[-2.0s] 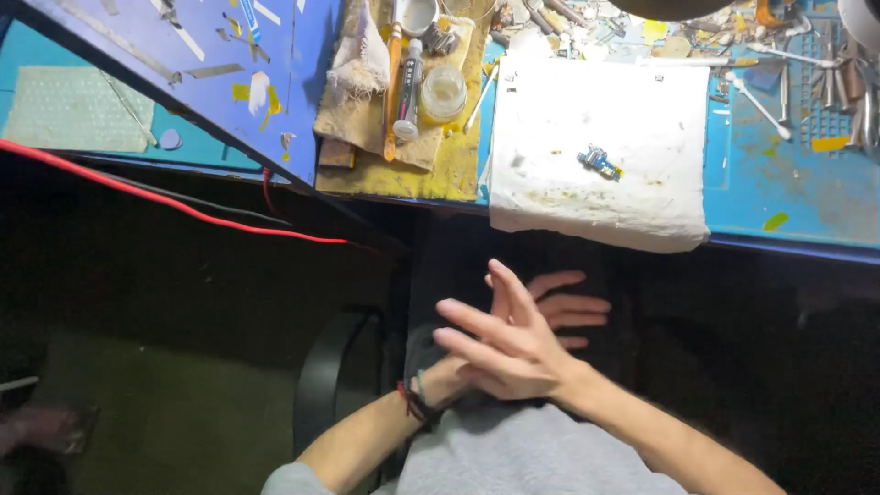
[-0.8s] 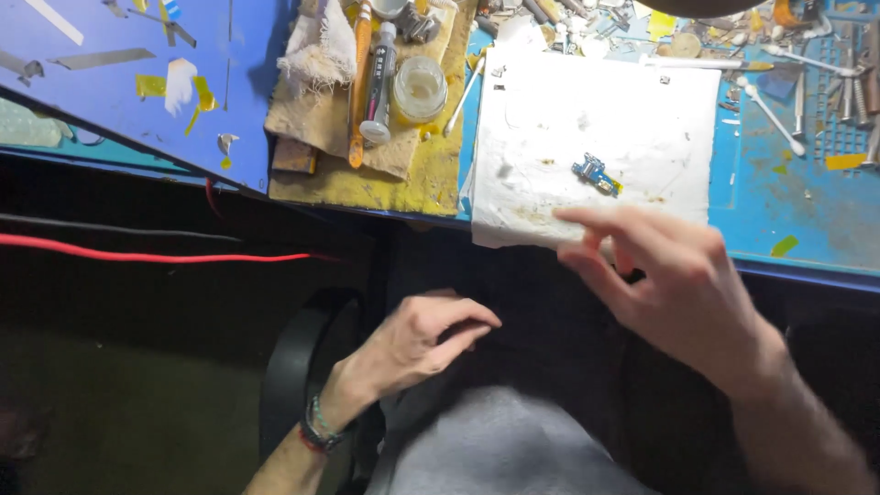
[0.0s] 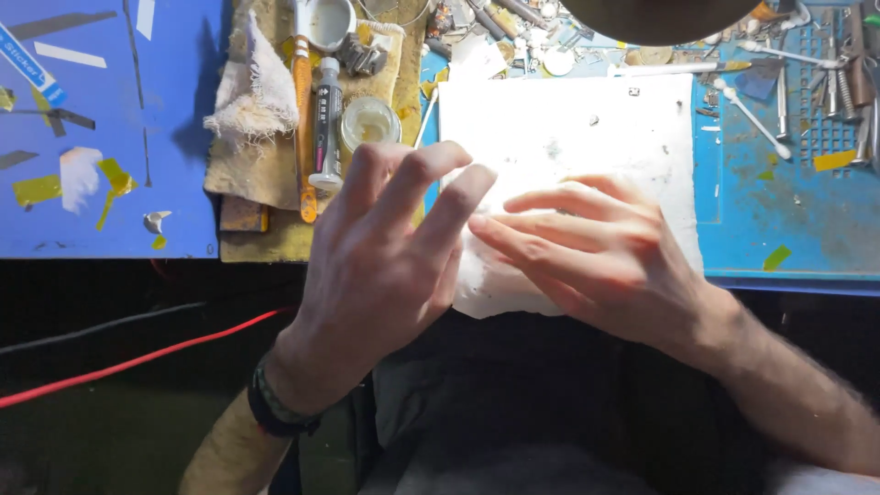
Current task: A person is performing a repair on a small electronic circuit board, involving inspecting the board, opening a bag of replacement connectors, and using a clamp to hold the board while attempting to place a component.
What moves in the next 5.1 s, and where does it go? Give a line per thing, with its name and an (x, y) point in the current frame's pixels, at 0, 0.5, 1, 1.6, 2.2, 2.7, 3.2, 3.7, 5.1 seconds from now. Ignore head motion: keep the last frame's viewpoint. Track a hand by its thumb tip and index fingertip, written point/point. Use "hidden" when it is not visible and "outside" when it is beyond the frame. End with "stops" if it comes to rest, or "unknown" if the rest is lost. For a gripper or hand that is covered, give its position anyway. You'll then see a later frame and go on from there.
small blue circuit board: (567, 197) (567, 197) (567, 197) (567, 197) (567, 197) (567, 197) (550, 185) (539, 183) (526, 184)
left hand: (447, 193)/(484, 165) (492, 209)/(501, 208) (532, 196)/(541, 173) (522, 186)/(538, 170) (522, 189)/(535, 173) (532, 188)/(537, 170) (542, 200)/(540, 170) (528, 193)/(524, 175) (526, 193)/(513, 177)
right hand: (494, 245)/(480, 228) (604, 119)/(595, 106) (658, 100)/(666, 98) (699, 53)/(685, 60) (656, 67)/(647, 78) (581, 226)/(603, 182) (561, 180)/(569, 188) (560, 185)/(562, 174) (562, 210)/(550, 185)

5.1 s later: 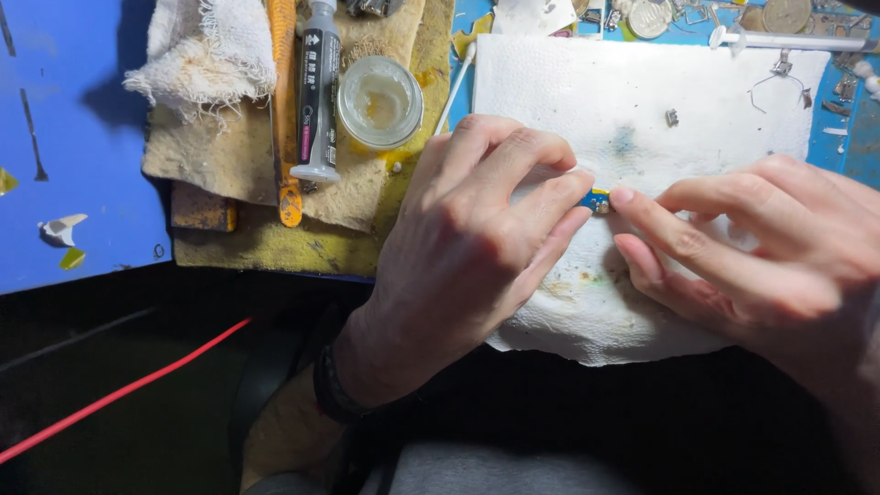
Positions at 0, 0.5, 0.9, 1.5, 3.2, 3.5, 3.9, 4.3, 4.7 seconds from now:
small blue circuit board: (591, 202) (601, 197) (612, 222) (622, 249) (580, 258) stops
blue AUX-IN CABLE bag: hidden hidden hidden hidden hidden (584, 102) (568, 219) (560, 194) (559, 191)
left hand: (583, 207)/(573, 189) (583, 198)/(583, 181) (594, 224)/(599, 195) unknown
right hand: (625, 232)/(616, 199) (628, 222)/(639, 214) (629, 229)/(642, 209) (657, 252)/(657, 231) unknown

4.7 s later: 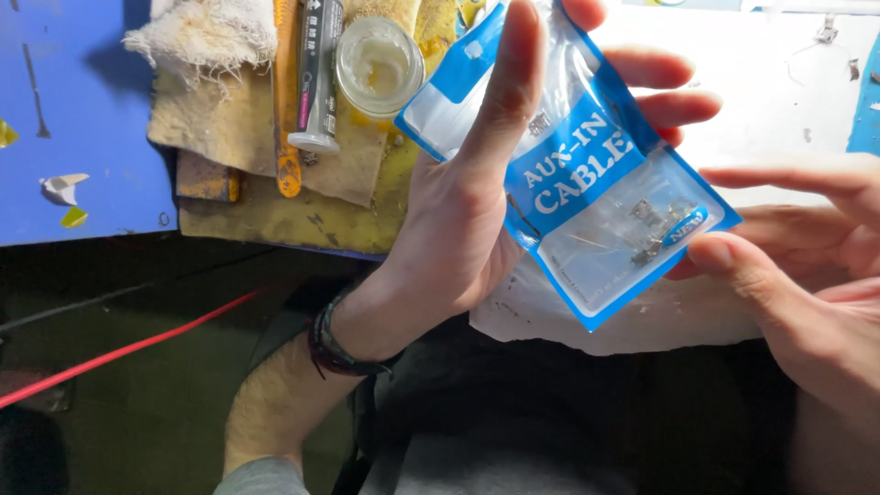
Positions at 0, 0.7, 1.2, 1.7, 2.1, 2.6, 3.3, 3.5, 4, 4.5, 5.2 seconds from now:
blue AUX-IN CABLE bag: (568, 165) (572, 175) (565, 165) (761, 235) (689, 226) (669, 209) (640, 164) (616, 154) (545, 165) (550, 158) (527, 164)
clear plastic strip of connectors: hidden hidden hidden hidden hidden hidden hidden hidden (851, 173) (732, 192) (732, 192)
left hand: (513, 32)/(596, 22) (552, 75)/(588, 55) (735, 294)/(639, 128) (767, 100)/(830, 123) (753, 364)/outside (624, 290)/(701, 89) (632, 177)/(637, 29) (557, 137)/(588, 9) (555, 180)/(503, 50) (570, 208)/(502, 63) (591, 223)/(496, 88)
right hand: (693, 236)/(713, 163) (684, 243)/(703, 184) (678, 236)/(705, 183) outside (735, 236)/(797, 229) (810, 225)/(805, 295) (765, 216)/(663, 175) (871, 200)/(753, 158) (852, 316)/(851, 230) outside/(865, 279) (724, 277)/(777, 197)

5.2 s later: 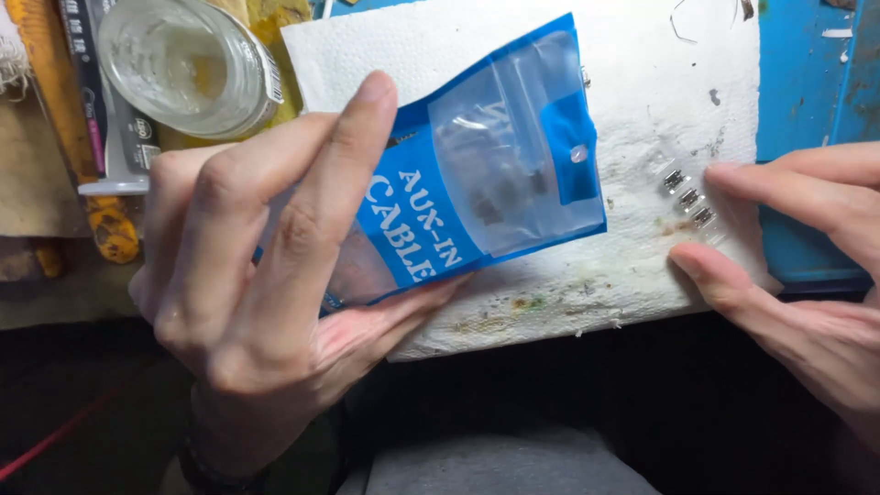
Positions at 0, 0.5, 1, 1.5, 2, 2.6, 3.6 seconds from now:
blue AUX-IN CABLE bag: (433, 193) (384, 167) (371, 181) (377, 153) (373, 152) (377, 155) (370, 151)
clear plastic strip of connectors: (686, 195) (682, 193) (680, 204) (627, 141) (646, 139) (644, 139) (657, 113)
left hand: (526, 254)/(370, 96) (449, 218)/(281, 68) (464, 221)/(266, 55) (453, 203)/(292, 58) (435, 219)/(298, 60) (438, 207)/(298, 59) (446, 210)/(292, 52)
right hand: (682, 260)/(730, 163) (726, 214)/(723, 151) (689, 237)/(693, 155) (646, 176)/(641, 96) (683, 177)/(658, 109) (680, 187)/(661, 104) (704, 63)/(693, 22)

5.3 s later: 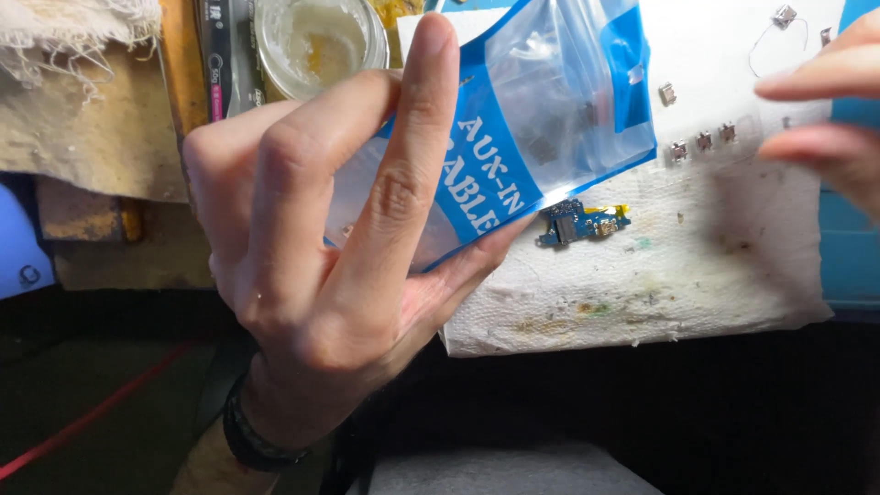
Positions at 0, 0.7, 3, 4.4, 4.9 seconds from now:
blue AUX-IN CABLE bag: (495, 144) (439, 135) stops
clear plastic strip of connectors: (703, 142) (714, 177) hidden (744, 286) (746, 190)
left hand: (560, 196)/(434, 42) (625, 235)/(574, 175) (635, 211)/(608, 232) (696, 213)/(670, 204) (786, 207)/(770, 172)
right hand: (757, 166)/(763, 84) (744, 219)/(758, 144) unknown

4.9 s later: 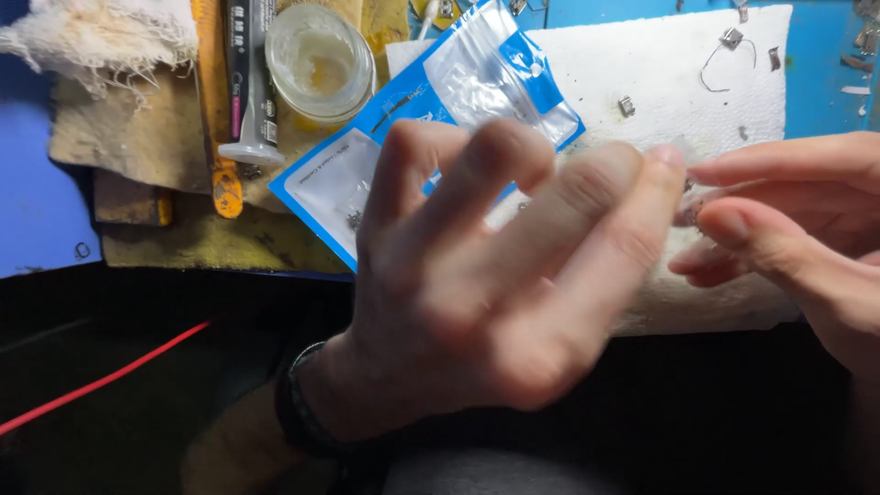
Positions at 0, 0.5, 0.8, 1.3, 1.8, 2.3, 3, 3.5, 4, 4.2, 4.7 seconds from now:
clear plastic strip of connectors: (687, 186) (691, 190) (689, 195) (686, 203) (689, 199) (676, 194) (693, 191) (720, 187) (730, 207) (708, 202) hidden
left hand: (653, 180)/(660, 159) (687, 148)/(709, 108) (706, 169)/(712, 128) (707, 137)/(731, 117) (695, 136)/(721, 134) (672, 143)/(694, 173) (699, 170)/(690, 174) (689, 188)/(686, 184) (666, 188)/(667, 215) (684, 194)/(672, 196) (591, 187)/(599, 191)
right hand: (712, 212)/(704, 167) (684, 202)/(710, 154) (691, 195)/(723, 158) (687, 208)/(713, 163) (686, 211)/(710, 173) (660, 213)/(701, 177) (678, 190)/(657, 182) (721, 180)/(717, 150) (756, 179)/(762, 125) (723, 177)/(728, 149) (701, 205)/(688, 173)

